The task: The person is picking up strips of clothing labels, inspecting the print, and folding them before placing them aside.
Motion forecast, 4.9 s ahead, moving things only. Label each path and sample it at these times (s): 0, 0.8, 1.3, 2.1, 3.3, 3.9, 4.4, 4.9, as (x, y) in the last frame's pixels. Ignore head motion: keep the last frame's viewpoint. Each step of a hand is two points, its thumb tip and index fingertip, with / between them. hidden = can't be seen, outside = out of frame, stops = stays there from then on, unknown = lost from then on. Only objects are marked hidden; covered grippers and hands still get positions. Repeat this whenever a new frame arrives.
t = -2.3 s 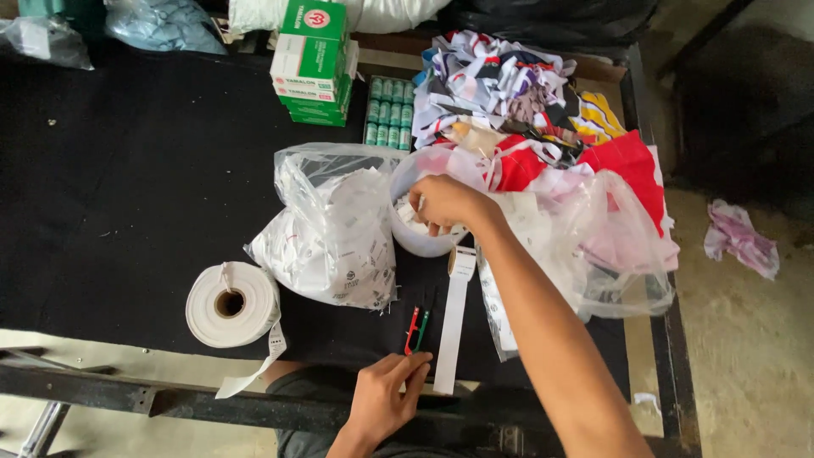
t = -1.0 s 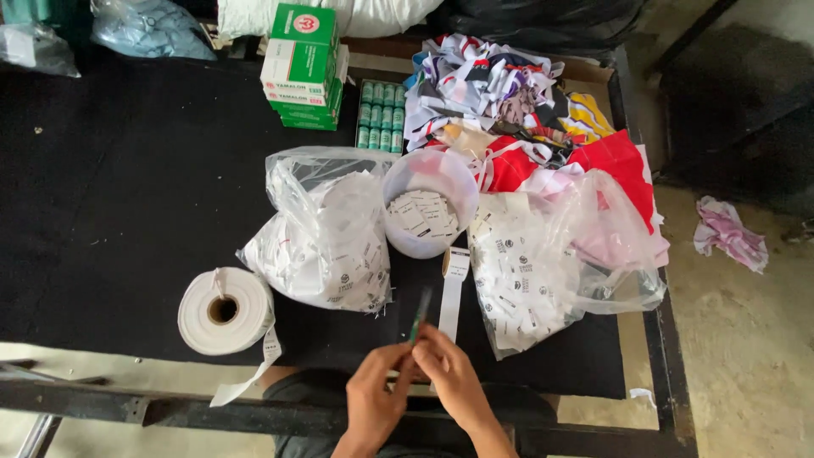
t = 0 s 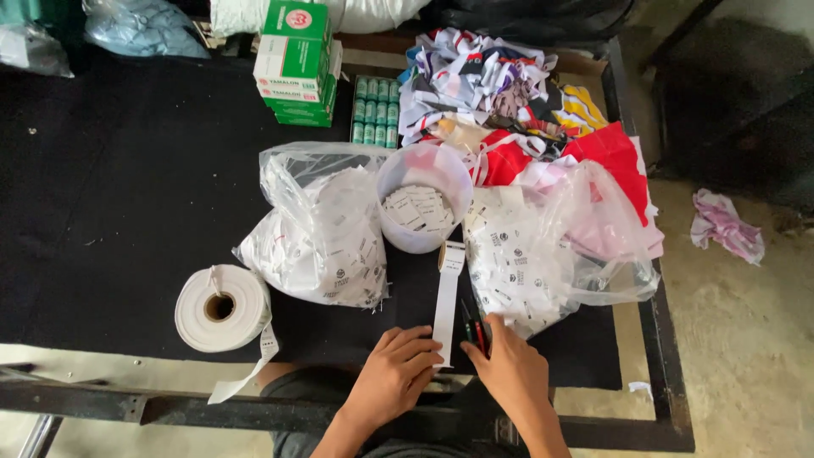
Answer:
white label strip on a small roll: (445, 305) (450, 300) (442, 295) (442, 292) stops
left hand: (435, 366)/(441, 363) (430, 336)/(440, 321) (428, 342)/(424, 319) (432, 344)/(436, 333) (428, 345)/(432, 339) (431, 343)/(432, 331) (430, 343)/(428, 322) (431, 345)/(431, 335)
right hand: (462, 345)/(486, 324) (455, 341)/(447, 339) (438, 340)/(444, 325) (439, 348)/(436, 334) stops

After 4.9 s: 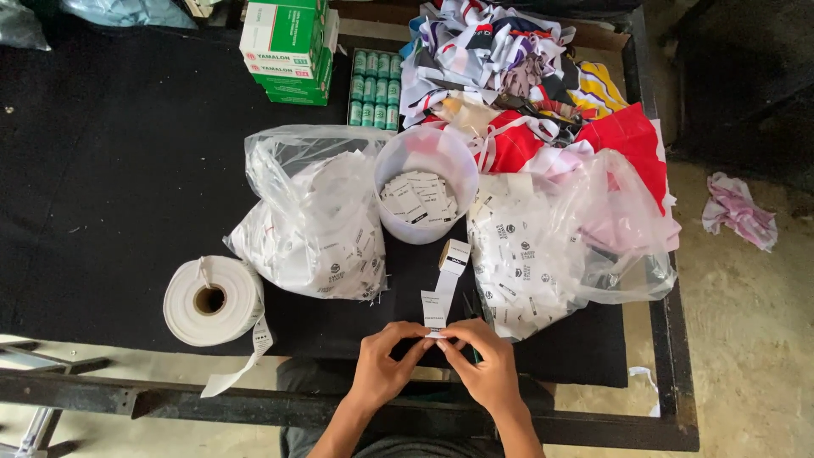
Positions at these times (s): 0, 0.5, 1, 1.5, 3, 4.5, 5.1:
red and green thread snips: (473, 310) (473, 310) (473, 310) (473, 310) (474, 332) (458, 338) (459, 340)
right hand: (439, 343)/(438, 333) (441, 343)/(439, 340) (439, 343)/(434, 335) (439, 344)/(436, 338) (488, 338)/(480, 314) (451, 346)/(446, 338) (447, 345)/(441, 337)

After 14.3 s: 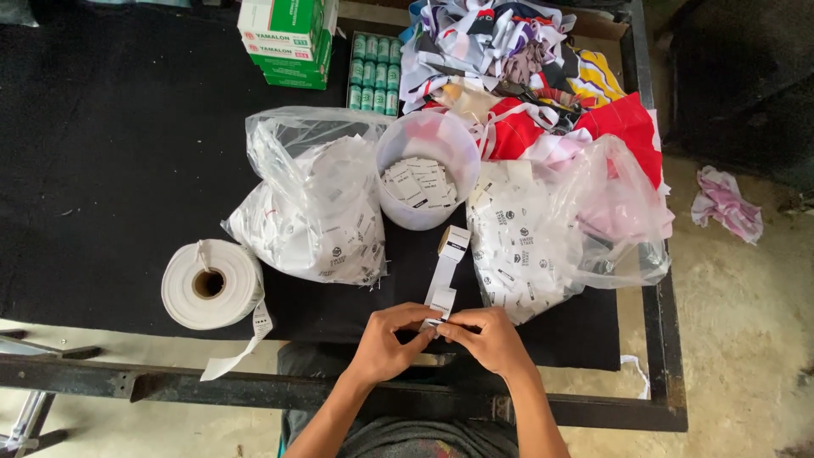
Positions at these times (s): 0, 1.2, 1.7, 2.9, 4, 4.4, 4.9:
short white printed label piece: hidden hidden hidden (436, 298) (425, 294) (453, 296) (420, 313)
left hand: (438, 329)/(444, 314) (436, 330)/(445, 313) (434, 329)/(445, 312) (429, 316)/(436, 306) (436, 325)/(436, 316) (434, 320)/(437, 322) (428, 318)/(423, 336)
right hand: (436, 328)/(435, 333) (434, 328)/(435, 338) (432, 326)/(434, 337) (466, 326)/(469, 300) (439, 320)/(432, 309) (458, 309)/(453, 303) (440, 319)/(434, 316)

